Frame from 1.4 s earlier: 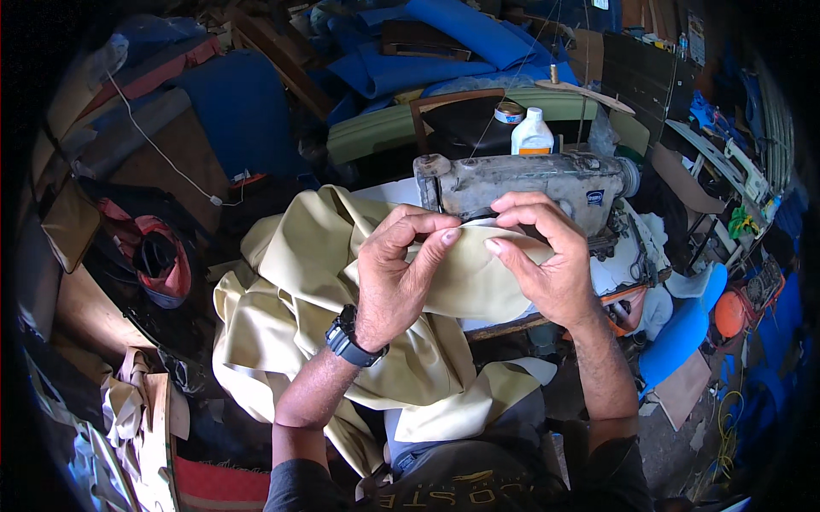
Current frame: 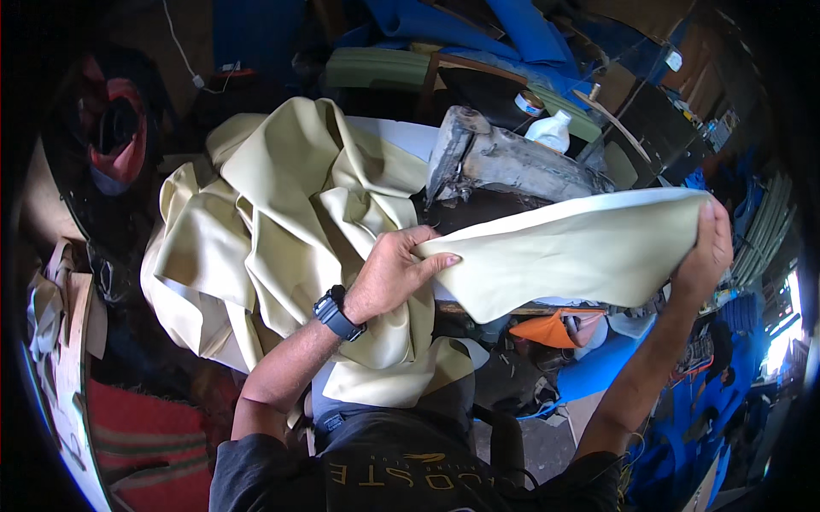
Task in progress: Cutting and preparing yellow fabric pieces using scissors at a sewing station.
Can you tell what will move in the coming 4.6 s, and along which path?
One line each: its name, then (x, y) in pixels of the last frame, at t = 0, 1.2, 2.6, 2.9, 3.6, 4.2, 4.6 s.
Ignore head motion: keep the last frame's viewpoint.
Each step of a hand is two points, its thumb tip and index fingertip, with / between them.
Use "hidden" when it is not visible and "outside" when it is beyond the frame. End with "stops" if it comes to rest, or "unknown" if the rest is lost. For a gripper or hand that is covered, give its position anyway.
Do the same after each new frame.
yellow fabric panel with white backing: (577, 250) (448, 349) (444, 370) (348, 375) (292, 281) (325, 277) (336, 310)
large crumpled yellow fabric: (282, 230) (282, 230) (282, 230) (282, 230) (255, 188) (279, 221) (279, 221)
left hand: (453, 259)/(446, 250) (451, 344)/(457, 335) (414, 384)/(406, 371) (308, 313)/(310, 311) (282, 185)/(289, 162) (357, 179)/(350, 176) (346, 233)/(340, 238)
right hand: (705, 206)/(694, 196) (606, 304)/(613, 299) (601, 307)/(601, 319) (608, 288)/(620, 302) (386, 336)/(388, 333) (405, 317)/(408, 303) (354, 341)/(345, 307)

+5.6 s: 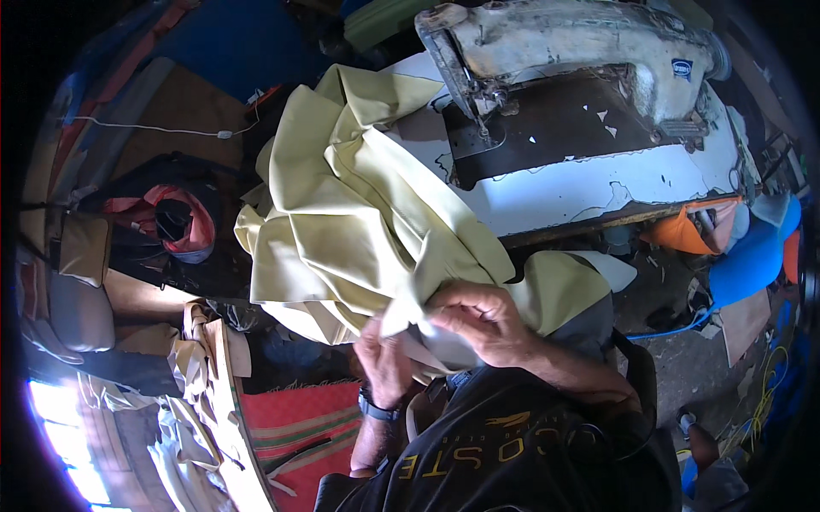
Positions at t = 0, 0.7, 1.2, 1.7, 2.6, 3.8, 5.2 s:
yellow fabric panel with white backing: (423, 320) (459, 296) (457, 295) (462, 296) (453, 301) (441, 247) (450, 237)
large crumpled yellow fabric: (352, 211) (327, 190) (330, 185) (324, 194) (333, 179) (302, 199) (309, 197)
left hand: (398, 326)/(395, 304) (449, 214)/(450, 198) (463, 222)/(464, 210) (459, 222)/(464, 215) (416, 217)/(429, 207) (382, 173)/(389, 147) (390, 138)/(387, 138)
right hand: (433, 319)/(425, 315) (496, 267)/(495, 279) (501, 269)/(500, 280) (507, 265)/(510, 263) (513, 327)/(521, 322) (581, 285)/(589, 283) (583, 296)/(592, 295)

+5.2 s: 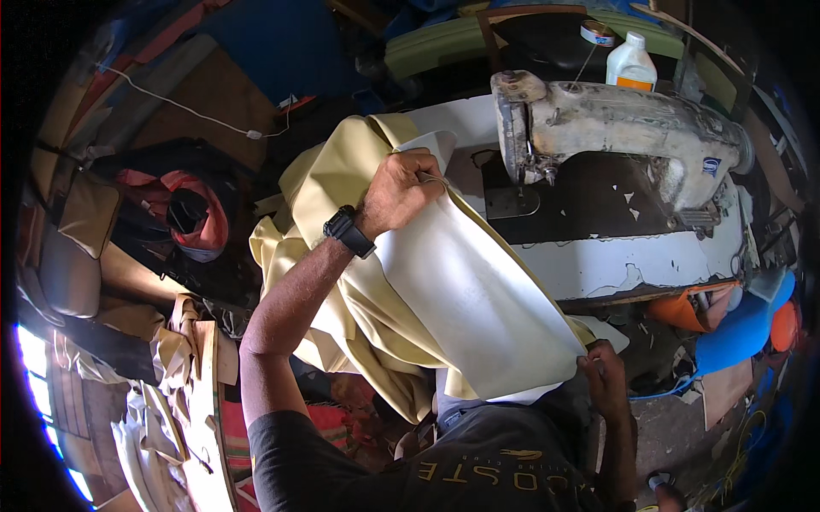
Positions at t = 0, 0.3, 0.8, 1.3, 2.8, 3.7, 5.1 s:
yellow fabric panel with white backing: (474, 294) (478, 299) (471, 301) (463, 297) (471, 335) (486, 342) (468, 285)
large crumpled yellow fabric: (336, 224) (337, 225) (329, 229) (341, 230) (381, 244) (369, 258) (367, 240)
left hand: (435, 189)/(432, 187) (445, 189)/(445, 186) (443, 198)/(447, 195) (459, 213)/(459, 206) (454, 276)/(448, 270) (509, 285)/(493, 266) (460, 215)/(454, 203)
right hand: (583, 362)/(591, 362) (574, 363)/(581, 364) (469, 223)/(480, 200) (474, 223)/(478, 211) (519, 318)/(518, 322) (524, 287)/(532, 287) (487, 313)/(523, 298)

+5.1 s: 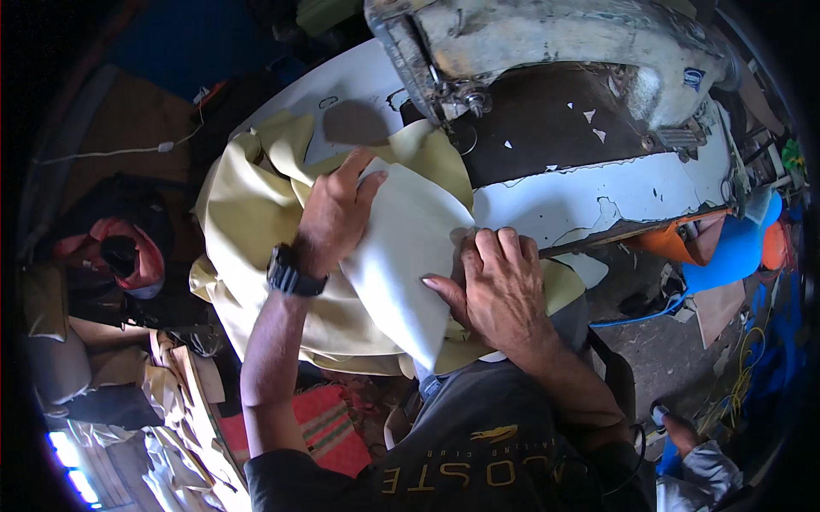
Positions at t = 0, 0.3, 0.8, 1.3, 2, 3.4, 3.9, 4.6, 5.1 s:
yellow fabric panel with white backing: (404, 256) (405, 265) (393, 279) (389, 281) (391, 289) (383, 291) (377, 271) (386, 227) (399, 241)
large crumpled yellow fabric: (275, 237) (276, 227) (266, 237) (255, 227) (254, 250) (259, 232) (263, 218) (269, 216) (262, 224)
left hand: (378, 175)/(368, 162) (378, 202)/(366, 196) (365, 213)/(353, 205) (375, 221)/(364, 187) (379, 221)/(366, 190) (357, 237)/(334, 236) (361, 198)/(356, 188) (417, 154)/(402, 149) (430, 148)/(415, 145)
right hand: (433, 286)/(475, 257) (446, 301)/(470, 246) (436, 311)/(459, 276) (436, 312)/(456, 267) (434, 297)/(440, 259) (430, 280)/(435, 250) (431, 279)/(437, 242) (435, 276)/(440, 244) (438, 282)/(441, 253)

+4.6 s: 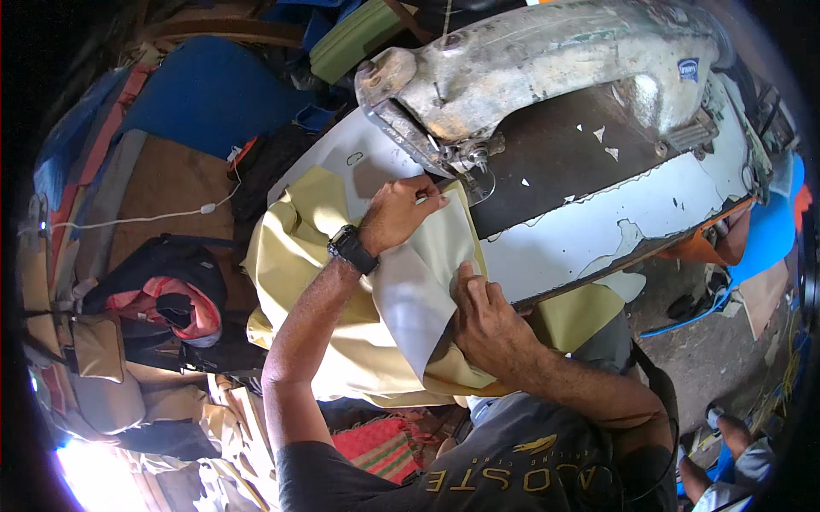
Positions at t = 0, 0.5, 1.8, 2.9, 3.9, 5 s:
yellow fabric panel with white backing: (423, 275) (436, 287) (432, 291) (462, 312) (462, 316) (452, 307)
large crumpled yellow fabric: (314, 275) (309, 282) (304, 284) (315, 303) (320, 296) (318, 288)
left hand: (443, 202)/(429, 198) (454, 194)/(441, 192) (446, 199)/(439, 195) (474, 203)/(466, 200) (462, 211)/(458, 196) (472, 202)/(457, 195)
right hand: (472, 317)/(474, 286) (475, 322)/(476, 294) (473, 317)/(474, 293) (518, 318)/(501, 298) (522, 313)/(511, 296) (522, 315)/(508, 297)

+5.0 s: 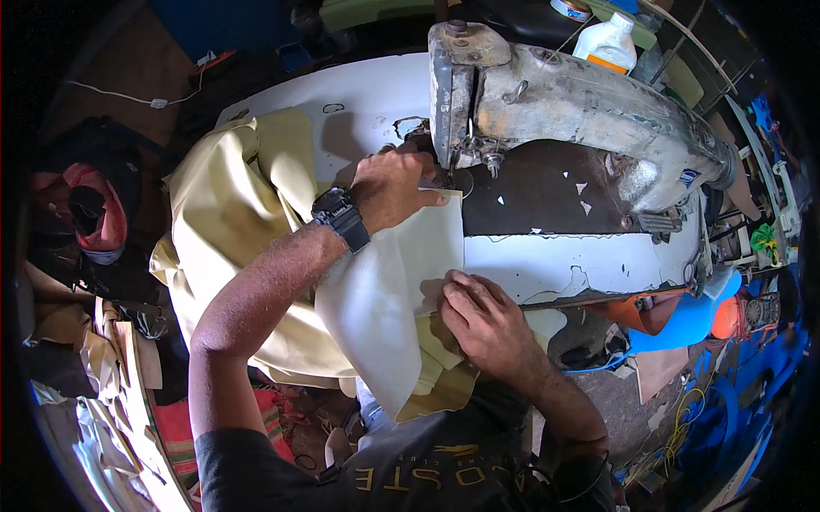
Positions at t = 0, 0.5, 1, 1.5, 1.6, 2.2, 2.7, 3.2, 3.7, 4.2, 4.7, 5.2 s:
yellow fabric panel with white backing: (387, 294) (391, 283) (392, 283) (407, 310) (410, 325) (407, 309) (402, 311) (404, 311) (406, 307) (403, 294) (379, 285) (385, 277)
large crumpled yellow fabric: (250, 230) (250, 226) (248, 225) (250, 242) (245, 251) (252, 242) (255, 235) (247, 235) (246, 241) (259, 234) (283, 240) (304, 223)
left hand: (441, 198)/(427, 185) (441, 189)/(417, 180) (440, 188)/(417, 180) (437, 212)/(433, 204) (443, 230)/(444, 221) (440, 231)/(444, 221) (437, 225)/(443, 216) (433, 229)/(442, 222) (435, 228)/(442, 221) (423, 227)/(438, 214) (431, 211)/(434, 207) (425, 214)/(431, 209)
right hand: (457, 323)/(449, 301) (461, 307)/(456, 288) (464, 304)/(458, 286) (470, 299)/(461, 282) (470, 300)/(459, 281) (460, 179)/(460, 173) (475, 253)/(481, 248) (722, 123)/(724, 137) (735, 152)/(730, 144) (715, 255)/(713, 244) (659, 289)/(664, 282) (655, 278)/(660, 263)

